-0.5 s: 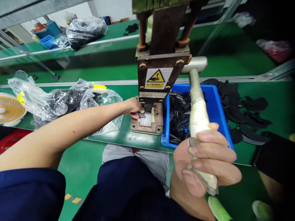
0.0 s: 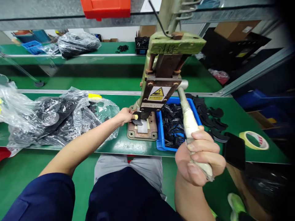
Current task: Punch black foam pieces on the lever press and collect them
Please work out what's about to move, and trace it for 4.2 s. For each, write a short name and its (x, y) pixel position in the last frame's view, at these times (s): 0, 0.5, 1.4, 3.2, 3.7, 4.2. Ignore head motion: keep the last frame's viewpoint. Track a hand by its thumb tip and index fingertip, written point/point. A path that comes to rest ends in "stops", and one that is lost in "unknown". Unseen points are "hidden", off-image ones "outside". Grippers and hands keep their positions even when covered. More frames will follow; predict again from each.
tape-wrapped press lever: (191, 125) (228, 84) (212, 83) stops
black crescent foam piece: (137, 122) (131, 124) (127, 140) (66, 83) stops
black crescent foam piece: (137, 119) (127, 121) (121, 138) (66, 82) stops
left hand: (137, 119)/(136, 117) (134, 120)/(129, 117) (119, 143)/(124, 145) (86, 85)/(86, 81) (89, 109)/(91, 108) (94, 108)/(94, 106)
right hand: (193, 163)/(192, 160) (183, 115)/(239, 93) (130, 137)/(129, 135) unknown

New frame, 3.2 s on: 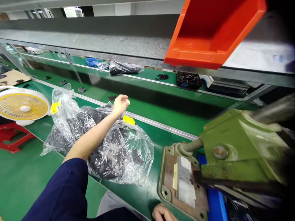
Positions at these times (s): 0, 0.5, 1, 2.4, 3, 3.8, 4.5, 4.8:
left hand: (128, 108)/(130, 104) (121, 131)/(122, 129) (126, 132)/(126, 129) (151, 165)/(149, 158) (160, 182)/(162, 174) outside outside outside

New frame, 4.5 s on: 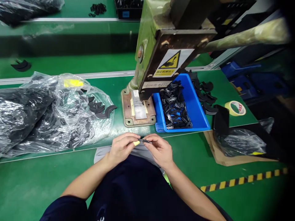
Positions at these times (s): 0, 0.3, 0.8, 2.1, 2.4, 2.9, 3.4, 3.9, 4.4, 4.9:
tape-wrapped press lever: (249, 37) (249, 37) (249, 37) hidden (203, 101) (207, 101) (208, 100) (206, 99) (205, 99) (203, 102)
black crescent foam piece: (110, 110) (110, 110) (110, 110) (110, 110) (109, 109) (117, 104) (132, 106) (130, 107) (128, 105) (130, 107)
small black plastic strip: (145, 141) (138, 142) (137, 120) (134, 105) hidden hidden hidden hidden hidden (136, 106)
left hand: (137, 143)/(139, 143) (136, 144)/(139, 140) (135, 123)/(138, 123) (129, 109)/(137, 106) (108, 110)/(109, 108) (120, 109)/(117, 108) (139, 105)/(131, 102) (133, 108)/(130, 105) (135, 107)/(132, 104) (119, 98)/(117, 95)
right hand: (144, 144)/(146, 141) (148, 139)/(145, 137) (152, 135)/(147, 140) unknown

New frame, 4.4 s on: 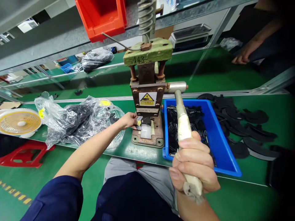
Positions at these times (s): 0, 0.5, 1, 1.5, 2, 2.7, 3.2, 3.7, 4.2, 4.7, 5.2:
tape-wrapped press lever: (184, 128) (179, 130) (183, 129) (177, 132) (177, 133) (182, 130) (185, 129) (183, 130) (180, 130) (150, 135) (117, 110)
black crescent foam piece: (138, 123) (141, 125) (141, 125) (141, 125) (141, 125) (141, 125) (141, 125) (141, 125) (141, 125) (142, 127) (134, 130)
black crescent foam piece: hidden hidden (118, 124) (117, 123) (120, 129) (141, 120) (141, 120) (142, 121) (143, 123) (141, 123) (133, 127)
left hand: (142, 126)/(140, 122) (131, 116)/(130, 114) (115, 129)/(120, 128) (114, 132)/(117, 131) (122, 133)/(117, 131) (144, 124)/(140, 120) (144, 123)/(138, 120) (140, 124)/(142, 121) (144, 123)/(142, 121) (141, 123)/(139, 120) (134, 130)/(132, 124)
right hand: (170, 162)/(178, 170) (168, 161)/(184, 171) (176, 164)/(195, 171) (169, 162)/(177, 170) stops

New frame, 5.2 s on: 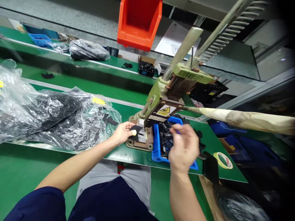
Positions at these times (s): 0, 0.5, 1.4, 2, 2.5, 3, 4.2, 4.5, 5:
large clear bag of foam pieces: (76, 121) (76, 121) (76, 121) (76, 121) (76, 121) (76, 121) (76, 121) (76, 121) (86, 123)
small clear bag of foam pieces: (30, 110) (30, 110) (30, 110) (30, 110) (30, 110) (38, 110) (14, 101) (6, 98) outside
black crescent foam piece: (135, 133) (141, 148) (137, 140) (93, 86) (90, 87) (78, 83) stops
black crescent foam piece: (136, 130) (142, 147) (137, 137) (93, 85) (90, 87) (78, 82) stops
left hand: (138, 133)/(135, 127) (141, 148)/(145, 147) (132, 140)/(133, 138) (93, 83)/(92, 83) (91, 84)/(88, 83) (29, 98)/(2, 98) unknown
right hand: (175, 132)/(180, 124) (142, 152)/(137, 157) (139, 150)/(132, 152) unknown

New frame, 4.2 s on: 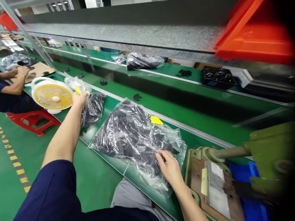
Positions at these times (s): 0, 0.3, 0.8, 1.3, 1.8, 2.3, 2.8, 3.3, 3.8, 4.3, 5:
large clear bag of foam pieces: (136, 138) (136, 138) (137, 143) (136, 137) (133, 130) (133, 133) (135, 138) (134, 142) (126, 127) stops
small clear bag of foam pieces: (90, 108) (87, 106) (84, 107) stops
right hand: (157, 153)/(156, 152) (161, 153)/(162, 146) (135, 102)/(138, 102) (126, 96)/(128, 98) (134, 78)/(136, 82) (136, 79)/(137, 84) (131, 87)/(132, 91) (129, 104)/(128, 104) (172, 134)/(168, 125) outside outside

